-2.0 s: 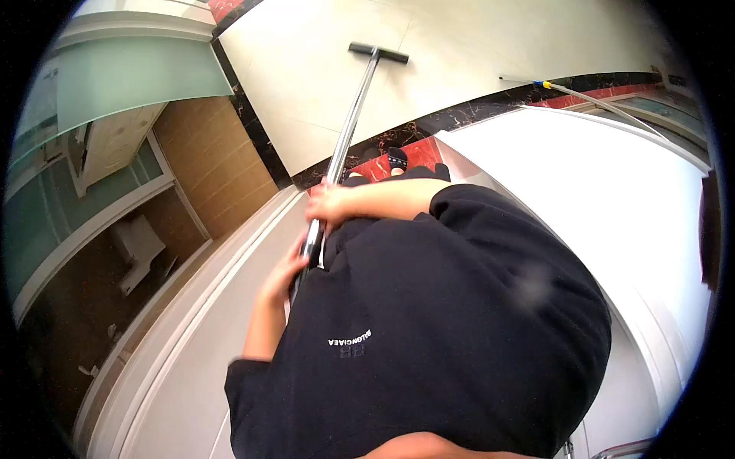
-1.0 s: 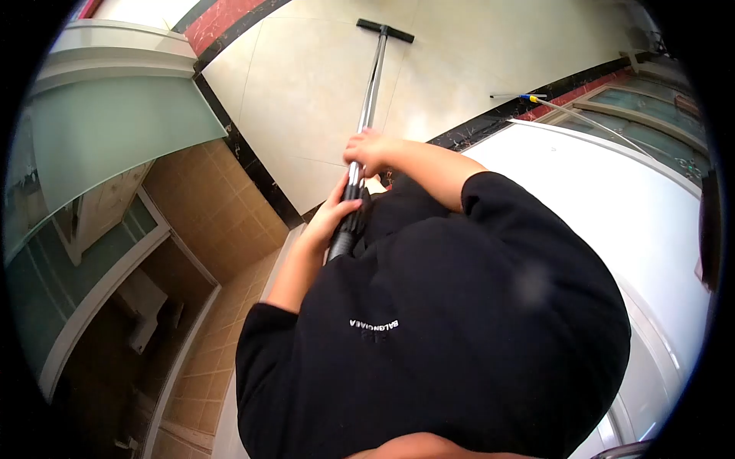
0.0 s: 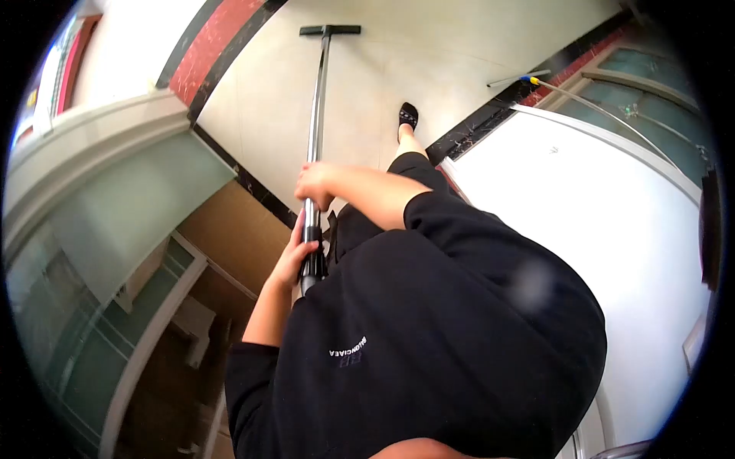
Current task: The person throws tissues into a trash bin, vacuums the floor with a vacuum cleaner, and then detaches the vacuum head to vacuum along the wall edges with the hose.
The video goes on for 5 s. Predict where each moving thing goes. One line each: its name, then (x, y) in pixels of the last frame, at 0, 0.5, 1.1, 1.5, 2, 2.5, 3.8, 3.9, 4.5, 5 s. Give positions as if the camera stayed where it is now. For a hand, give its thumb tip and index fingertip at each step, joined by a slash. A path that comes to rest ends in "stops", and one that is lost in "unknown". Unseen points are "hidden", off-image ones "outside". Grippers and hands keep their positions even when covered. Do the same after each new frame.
chrome vacuum wand with black floor head and grey hose: (315, 132) (386, 107) (382, 101) (454, 55) (446, 81) (499, 62) (417, 145) (423, 145) (412, 151) (416, 135)
left hand: (317, 246)/(306, 210) (344, 243)/(331, 213) (348, 241)/(339, 218) (435, 121)/(418, 106) (377, 161)/(370, 135) (469, 92)/(455, 77) (308, 200)/(316, 177) (317, 201)/(326, 173) (306, 205)/(312, 181) (315, 196)/(321, 174)
right hand: (323, 206)/(312, 200) (360, 199)/(351, 195) (367, 204)/(357, 196) (430, 111)/(426, 98) (387, 147)/(383, 135) (459, 93)/(461, 82) (333, 191)/(330, 171) (340, 189)/(334, 168) (334, 198)/(329, 175) (342, 190)/(342, 171)

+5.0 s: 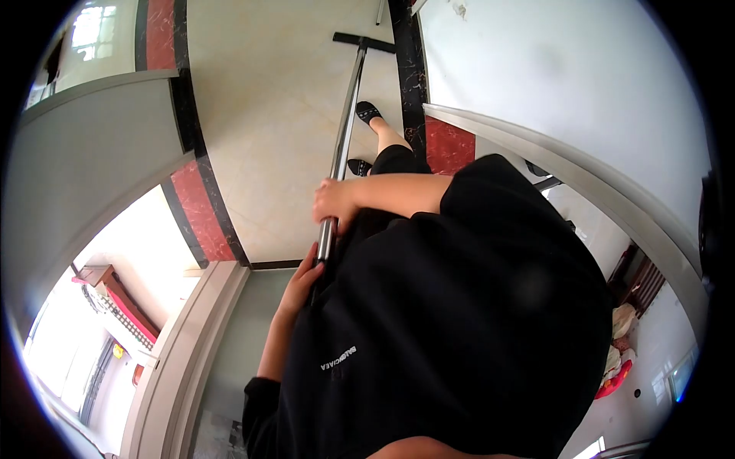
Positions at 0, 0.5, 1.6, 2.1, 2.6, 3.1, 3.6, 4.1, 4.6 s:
chrome vacuum wand with black floor head and grey hose: (342, 147) (316, 174) (293, 76) (280, 5) (278, 1) outside (268, 34) outside outside
left hand: (320, 264)/(317, 242) (309, 306)/(301, 280) (277, 193)/(268, 171) (253, 96)/(249, 92) (237, 97)/(232, 73) (231, 47)/(238, 21) (229, 152)/(225, 135) (263, 76)/(256, 55) (270, 54)/(265, 30)
right hand: (342, 235)/(330, 224) (297, 259)/(290, 249) outside outside unknown

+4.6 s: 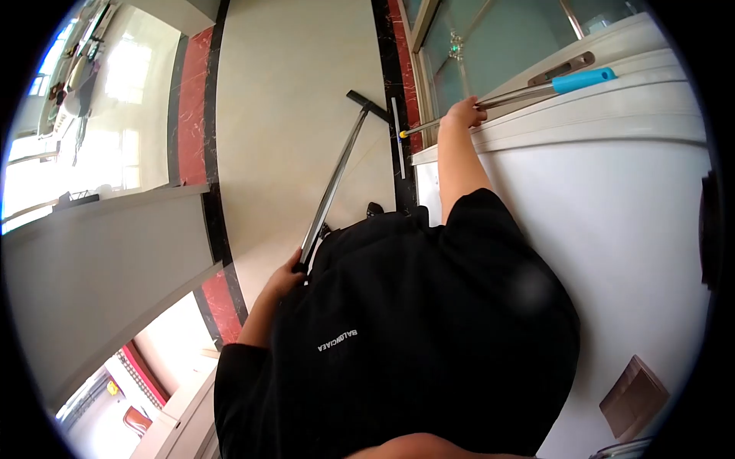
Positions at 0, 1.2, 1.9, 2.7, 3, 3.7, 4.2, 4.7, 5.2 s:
chrome vacuum wand with black floor head and grey hose: (334, 184) (307, 164) (290, 261) (204, 172) (210, 156) (252, 187) (273, 83) (319, 69) (254, 127)
long squeegee with blue grip: (494, 102) (477, 109) stops
left hand: (304, 277)/(297, 245) (300, 233)/(294, 206) (337, 352)/(324, 340) (224, 218)/(219, 207) (237, 211)/(228, 198) (223, 297)/(223, 266) (218, 151)/(229, 126) (298, 124)/(295, 106) (258, 196)/(249, 182)
right hand: (474, 100)/(477, 111) (415, 180)/(413, 185) (383, 174)/(387, 173) (411, 187)/(415, 187) (353, 172)/(360, 168) (344, 146)/(351, 143) (381, 133)/(387, 133) (394, 112)/(396, 113) (376, 103)/(381, 106)

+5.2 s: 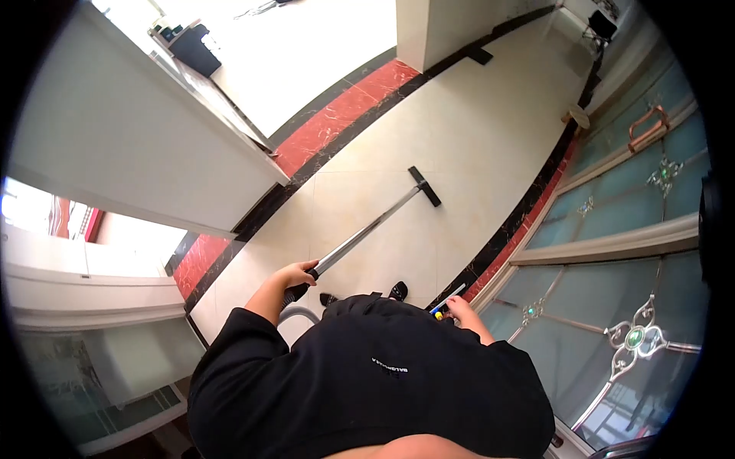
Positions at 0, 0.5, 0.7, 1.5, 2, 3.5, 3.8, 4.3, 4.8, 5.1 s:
chrome vacuum wand with black floor head and grey hose: (363, 234) (277, 254) (251, 273) (249, 390) (229, 362) (254, 319) (248, 316) (256, 281) (283, 232) (290, 219)
left hand: (315, 285)/(318, 261) (257, 315)/(257, 297) (236, 336)/(236, 318) (287, 432)/(276, 422) (261, 387)/(256, 384) (256, 375)/(255, 367) (256, 369)/(255, 360) (259, 342)/(260, 330) (265, 303)/(270, 284) (273, 288)/(277, 270)
right hand: (445, 301)/(446, 302) (401, 279)/(406, 276) (381, 274)/(385, 270) (276, 288)/(280, 283) (271, 279)/(274, 273) (275, 357)/(269, 361) (261, 358)/(258, 358) (271, 323)/(261, 323) (290, 281)/(279, 280) (297, 268)/(285, 267)

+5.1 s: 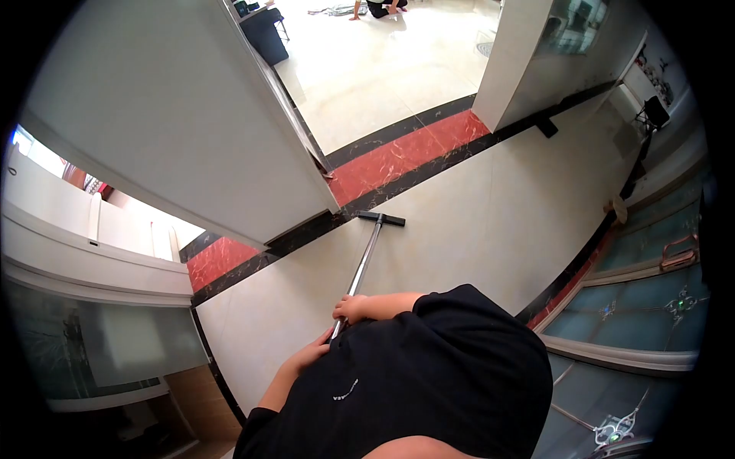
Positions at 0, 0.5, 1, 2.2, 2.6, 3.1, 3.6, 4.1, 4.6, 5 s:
chrome vacuum wand with black floor head and grey hose: (358, 275) (366, 267) (363, 270) (271, 407) (246, 424) (221, 425) (227, 452) outside outside outside
left hand: (331, 350)/(334, 327) (340, 340)/(341, 318) (335, 346)/(336, 327) (321, 445)/(314, 437) (273, 438)/(278, 436) (238, 437)/(243, 436) outside/(231, 456) (221, 438)/(239, 440) outside outside
right hand: (351, 324)/(337, 319) (356, 317)/(342, 313) (354, 320)/(339, 317) (313, 418)/(308, 428) (280, 423)/(278, 431) (245, 422)/(245, 430) (239, 438)/(248, 444) (242, 440)/(248, 446) (255, 458)/outside outside

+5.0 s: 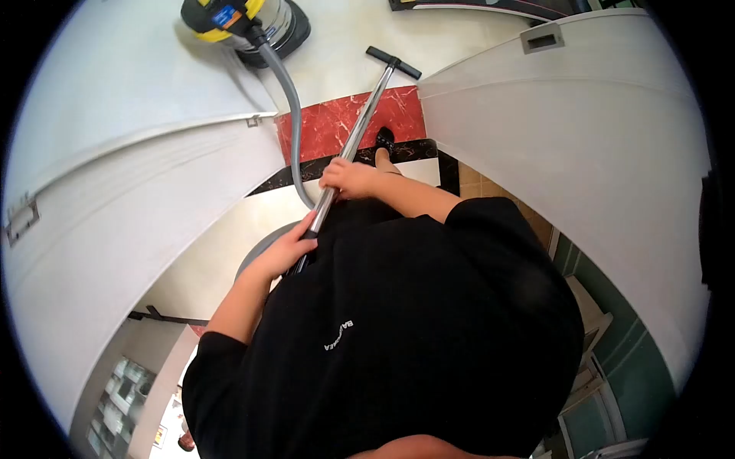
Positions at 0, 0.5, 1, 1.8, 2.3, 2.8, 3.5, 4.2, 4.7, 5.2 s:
chrome vacuum wand with black floor head and grey hose: (350, 149) (353, 112) (391, 23) outside outside outside (278, 22) outside outside outside
left hand: (315, 244)/(314, 212) (304, 221)/(300, 190) (328, 62)/(336, 54) outside outside (275, 36)/(278, 40) (227, 85)/(239, 88) outside outside outside
right hand: (338, 198)/(324, 187) (331, 184)/(312, 170) (358, 65)/(350, 48) (329, 15)/(329, 9) (331, 17)/(319, 12) (319, 38)/(308, 39) (283, 83)/(278, 89) outside outside outside

